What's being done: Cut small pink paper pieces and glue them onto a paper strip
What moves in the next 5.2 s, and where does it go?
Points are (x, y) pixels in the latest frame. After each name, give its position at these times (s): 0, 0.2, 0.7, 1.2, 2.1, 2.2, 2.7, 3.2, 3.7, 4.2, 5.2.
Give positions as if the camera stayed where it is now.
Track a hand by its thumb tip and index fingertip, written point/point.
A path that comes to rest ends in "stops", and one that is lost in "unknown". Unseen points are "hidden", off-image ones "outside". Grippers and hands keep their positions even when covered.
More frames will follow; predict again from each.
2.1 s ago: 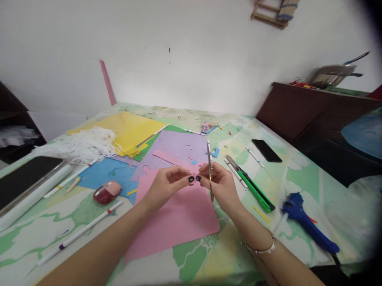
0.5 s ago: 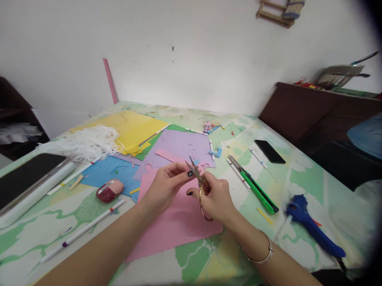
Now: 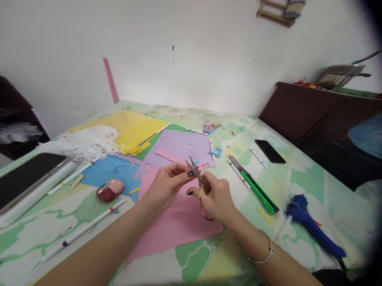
gold-handled scissors: (202, 184) (202, 184) (202, 184) (203, 184) (204, 184) (204, 184) (205, 184) (215, 175) (209, 178) (209, 177) (201, 183)
small pink paper piece: (195, 172) (194, 172) (194, 172) (193, 173) (191, 175) (191, 175) (191, 176) (193, 182) (195, 179) (195, 175) (194, 170)
left hand: (194, 173)/(192, 172) (194, 173)/(192, 173) (193, 174)/(190, 173) (193, 174)/(190, 174) (192, 177)/(191, 175) (191, 177)/(191, 175) (191, 179)/(190, 176) (194, 184)/(191, 183) (197, 183)/(194, 182) (194, 175)/(194, 175) (193, 171)/(194, 171)
right hand: (188, 188)/(205, 190) (189, 187)/(204, 191) (188, 188)/(206, 191) (189, 189)/(206, 191) (190, 194)/(209, 192) (191, 193)/(210, 192) (192, 194)/(210, 191) (201, 179)/(205, 182) (196, 181)/(199, 183) (196, 180)/(202, 184) (189, 187)/(205, 191)

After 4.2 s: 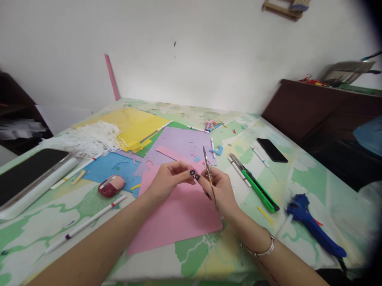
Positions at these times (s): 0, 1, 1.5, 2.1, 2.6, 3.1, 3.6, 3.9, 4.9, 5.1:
gold-handled scissors: (209, 175) (202, 180) (202, 181) (203, 182) stops
right hand: (196, 177)/(203, 182) (189, 184)/(205, 188) (191, 184)/(205, 189) (191, 186)/(206, 190) (191, 187)/(208, 191) (192, 189)/(209, 192) stops

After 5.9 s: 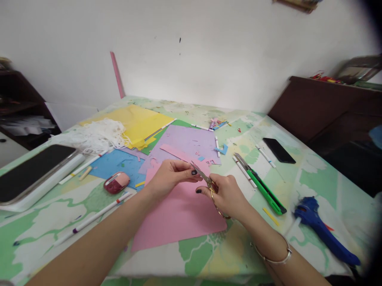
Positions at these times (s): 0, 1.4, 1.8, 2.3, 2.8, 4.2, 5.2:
left hand: (198, 172)/(201, 173) (199, 172)/(202, 171) (198, 172)/(201, 172) (199, 171)/(200, 172) (198, 172)/(198, 172) (196, 175)/(196, 175) (194, 180)/(194, 180)
right hand: (197, 188)/(215, 193) (197, 187)/(213, 193) (198, 187)/(213, 193) (198, 187)/(215, 193) (199, 188)/(215, 193) (199, 190)/(217, 193) (202, 194)/(218, 194)

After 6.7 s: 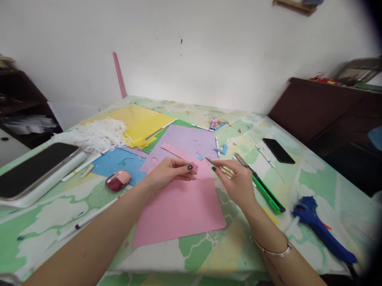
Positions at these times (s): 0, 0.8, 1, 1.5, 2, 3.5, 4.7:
left hand: (194, 168)/(197, 170) (200, 174)/(200, 173) (199, 175)/(200, 175) (202, 176)/(198, 173) (202, 174)/(200, 172) (195, 165)/(195, 167) (197, 170)/(196, 170)
right hand: (217, 168)/(212, 165) (205, 176)/(199, 174) (205, 176)/(199, 175) (204, 176)/(201, 176) (202, 175)/(200, 176) (208, 169)/(207, 169) (203, 169)/(203, 171)

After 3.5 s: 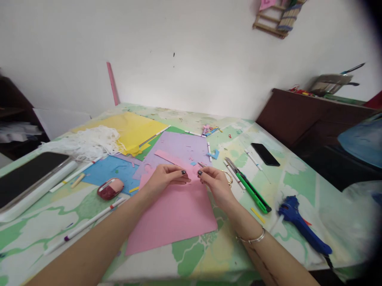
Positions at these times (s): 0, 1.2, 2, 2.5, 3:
small pink paper piece: (192, 172) (191, 173) (185, 165) (182, 167) (174, 167)
left hand: (187, 170)/(188, 172) (189, 175)/(188, 175) (182, 167)/(183, 170) (178, 168)/(179, 169) (171, 168)/(173, 170)
right hand: (199, 173)/(198, 174) (195, 174)/(195, 176) (244, 237)/(230, 225) unknown

